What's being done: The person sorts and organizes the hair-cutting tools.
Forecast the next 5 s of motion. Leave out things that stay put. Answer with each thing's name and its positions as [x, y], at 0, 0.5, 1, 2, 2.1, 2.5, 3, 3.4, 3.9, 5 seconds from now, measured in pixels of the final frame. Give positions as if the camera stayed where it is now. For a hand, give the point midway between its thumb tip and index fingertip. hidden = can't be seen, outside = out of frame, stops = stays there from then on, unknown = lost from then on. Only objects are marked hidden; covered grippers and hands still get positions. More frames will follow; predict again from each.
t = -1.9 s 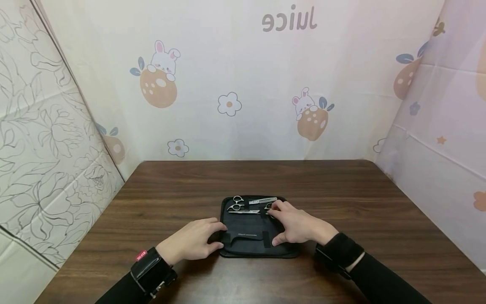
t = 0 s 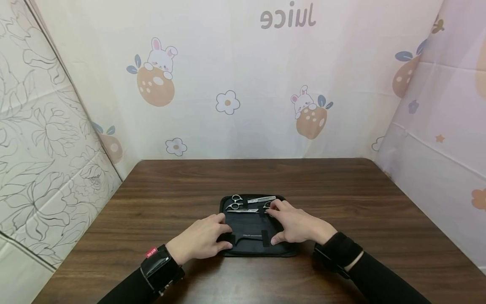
black comb: [234, 237] [236, 237] [237, 238] [239, 238] [239, 238] [241, 239] stops
left hand: [238, 242] [240, 242] [241, 242] [243, 243] [243, 243] [245, 243] [247, 243] [248, 243] [250, 243] [237, 242]

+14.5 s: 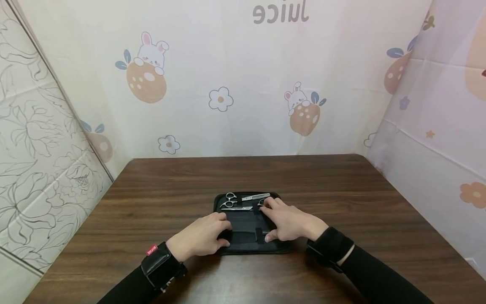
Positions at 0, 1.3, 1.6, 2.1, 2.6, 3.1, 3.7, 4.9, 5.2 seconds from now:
left hand: [236, 240] [231, 241] [231, 243] [234, 237] [232, 224] [228, 210] [228, 201] [227, 196] [228, 196]
right hand: [269, 224] [269, 224] [269, 224] [270, 224] [271, 222] [274, 206] [278, 194] stops

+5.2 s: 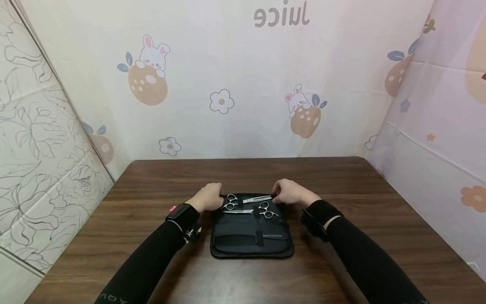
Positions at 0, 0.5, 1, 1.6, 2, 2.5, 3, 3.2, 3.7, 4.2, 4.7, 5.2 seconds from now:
black zippered tool case: [251, 224] [252, 224] [251, 221] [251, 217] [250, 211] [249, 208] [249, 204] [249, 204] [249, 204] [249, 205] stops
left hand: [229, 198] [231, 199] [231, 196] [231, 190] [231, 187] [230, 185] [229, 184] [229, 184] [231, 185] [232, 187] [233, 189] [240, 192]
right hand: [281, 198] [280, 199] [281, 196] [281, 191] [282, 187] [281, 185] [281, 182] [281, 182] [281, 184] [281, 185] [281, 189] [280, 191]

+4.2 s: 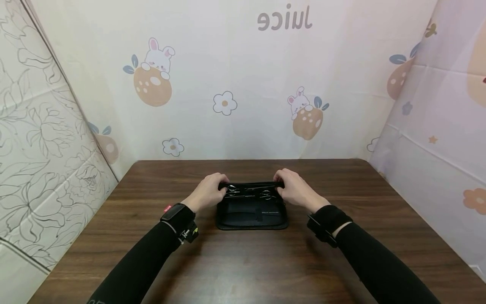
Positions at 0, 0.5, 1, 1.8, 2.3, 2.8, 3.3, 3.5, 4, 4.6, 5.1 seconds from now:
left hand: [235, 188] [235, 190] [242, 193] [247, 200] [248, 202] [250, 205] [250, 208] [250, 209] [249, 206] [251, 208] [253, 208]
right hand: [283, 186] [283, 190] [282, 192] [280, 196] [277, 200] [273, 205] [273, 208] stops

